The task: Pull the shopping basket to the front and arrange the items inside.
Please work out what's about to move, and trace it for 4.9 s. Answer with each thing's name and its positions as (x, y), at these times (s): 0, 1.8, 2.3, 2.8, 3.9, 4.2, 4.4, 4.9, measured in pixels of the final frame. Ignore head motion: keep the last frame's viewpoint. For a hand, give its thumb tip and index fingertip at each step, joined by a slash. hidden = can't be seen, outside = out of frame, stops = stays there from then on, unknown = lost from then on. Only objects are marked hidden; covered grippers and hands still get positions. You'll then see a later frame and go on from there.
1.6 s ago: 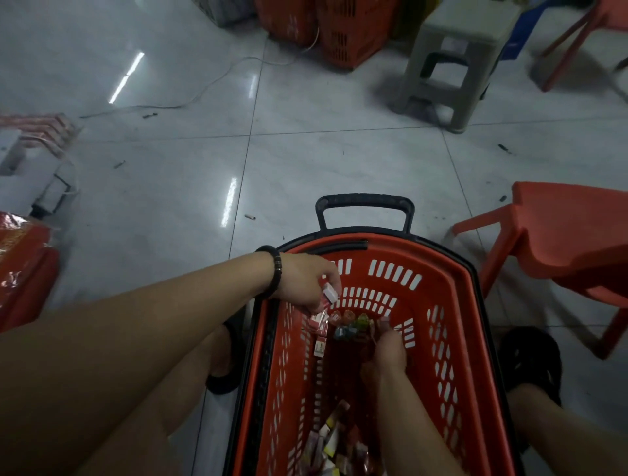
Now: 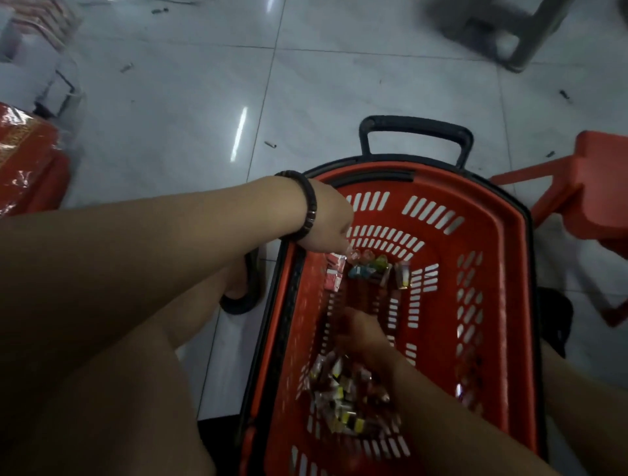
clear candy pack with yellow end: hidden hidden hidden hidden (495, 222) (480, 229) (495, 210) (493, 215)
right hand: (335, 335)/(333, 321) (350, 395)/(347, 377) (359, 396)/(351, 372) (360, 382)/(358, 374) (466, 229)/(485, 195) (486, 225)/(494, 192) (507, 214)/(522, 187) (494, 220)/(489, 209)

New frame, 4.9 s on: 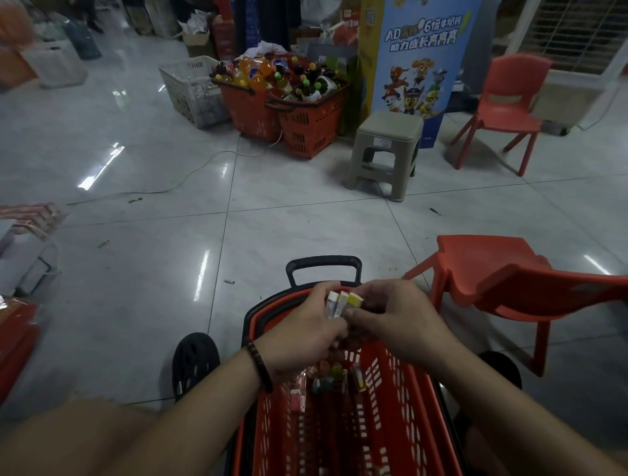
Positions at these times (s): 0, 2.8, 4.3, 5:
red and white candy pack: hidden (305, 322) (281, 321) (302, 343)
left hand: (344, 329)/(352, 288) (308, 331)/(307, 332) (281, 314)/(289, 315) (293, 332)/(293, 316)
right hand: (349, 308)/(346, 302) (345, 337)/(337, 340) (348, 365)/(340, 362) (311, 352)/(310, 352)

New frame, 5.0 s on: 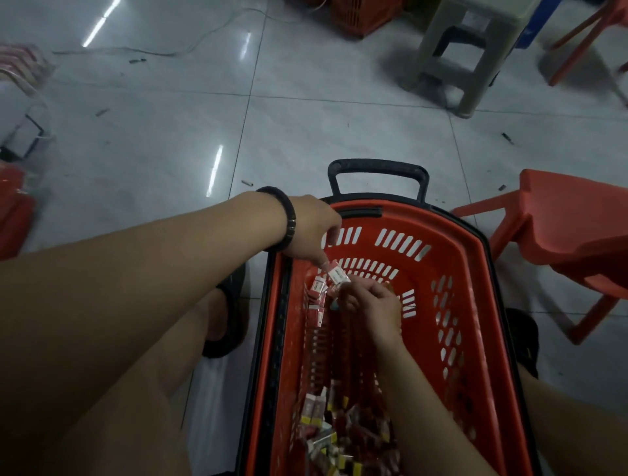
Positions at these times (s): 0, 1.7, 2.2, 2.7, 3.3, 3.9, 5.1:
red and white candy pack: (338, 276) (314, 319) stops
clear candy pack with yellow end: hidden hidden hidden hidden (417, 313) (456, 250) (332, 213)
right hand: (345, 286)/(344, 286) (295, 435)/(306, 378) unknown

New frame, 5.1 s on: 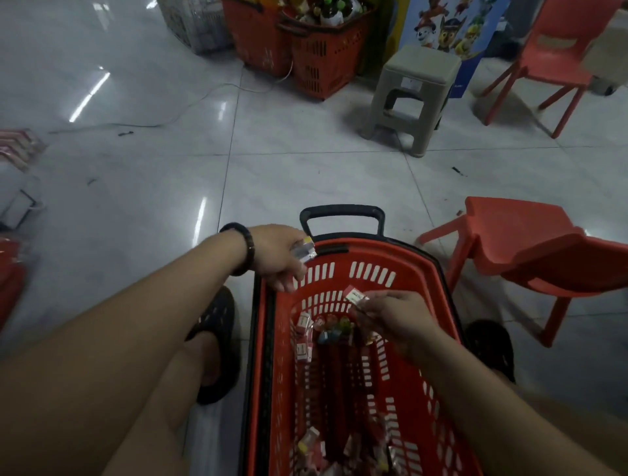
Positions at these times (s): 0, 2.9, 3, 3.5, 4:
red and white candy pack: (357, 298) (301, 348) stops
left hand: (308, 271)/(308, 262) (323, 317)/(322, 319) (321, 319)/(322, 327) (308, 362)/(315, 361) (314, 355)/(310, 352)
right hand: (361, 308)/(359, 304) (369, 340)/(366, 336) (373, 340)/(366, 336) (345, 465)/(333, 406) (336, 472)/(332, 408)

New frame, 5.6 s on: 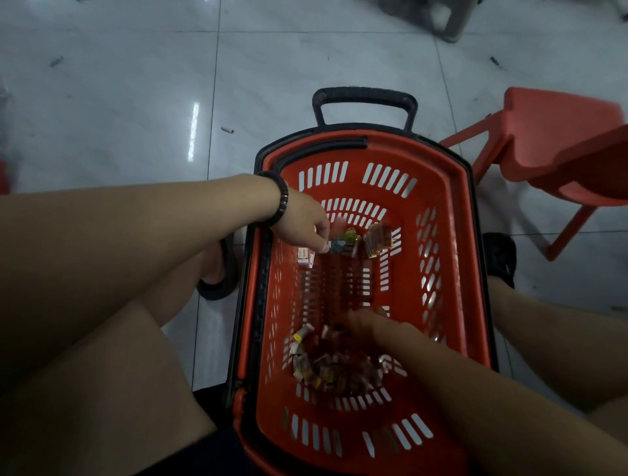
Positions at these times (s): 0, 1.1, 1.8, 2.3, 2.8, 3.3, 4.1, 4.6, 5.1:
clear candy pack with white end: hidden (454, 89) (418, 173) hidden hidden hidden hidden hidden hidden
pink and white candy pack: hidden (413, 142) (371, 115) (328, 192) (325, 197) (335, 203) (304, 242) (302, 235) hidden
red and white candy pack: hidden hidden (351, 98) (331, 165) (327, 168) (319, 161) (275, 184) (320, 191) (304, 240)
left hand: (330, 248)/(320, 247) (410, 86)/(437, 106) (375, 109)/(379, 106) (333, 179)/(336, 179) (326, 183)/(332, 183) (324, 169)/(320, 177) (310, 182)/(304, 187) (314, 180)/(317, 183) (298, 157)/(321, 157)
right hand: (334, 339)/(332, 328) (455, 80)/(446, 73) (415, 191)/(406, 184) unknown

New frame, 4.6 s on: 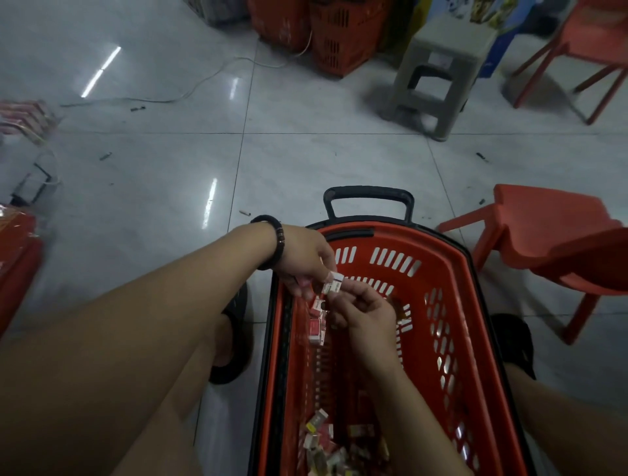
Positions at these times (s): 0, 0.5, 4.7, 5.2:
red and white candy pack: (333, 285) (315, 324) (310, 333) hidden
clear candy pack with yellow end: hidden hidden (321, 395) (400, 300)
left hand: (327, 275)/(331, 276) (313, 254)/(334, 254) (317, 302)/(303, 282) (397, 314)/(397, 317)
right hand: (334, 299)/(338, 288) (311, 329)/(317, 327) (314, 415)/(311, 405) (399, 311)/(395, 311)

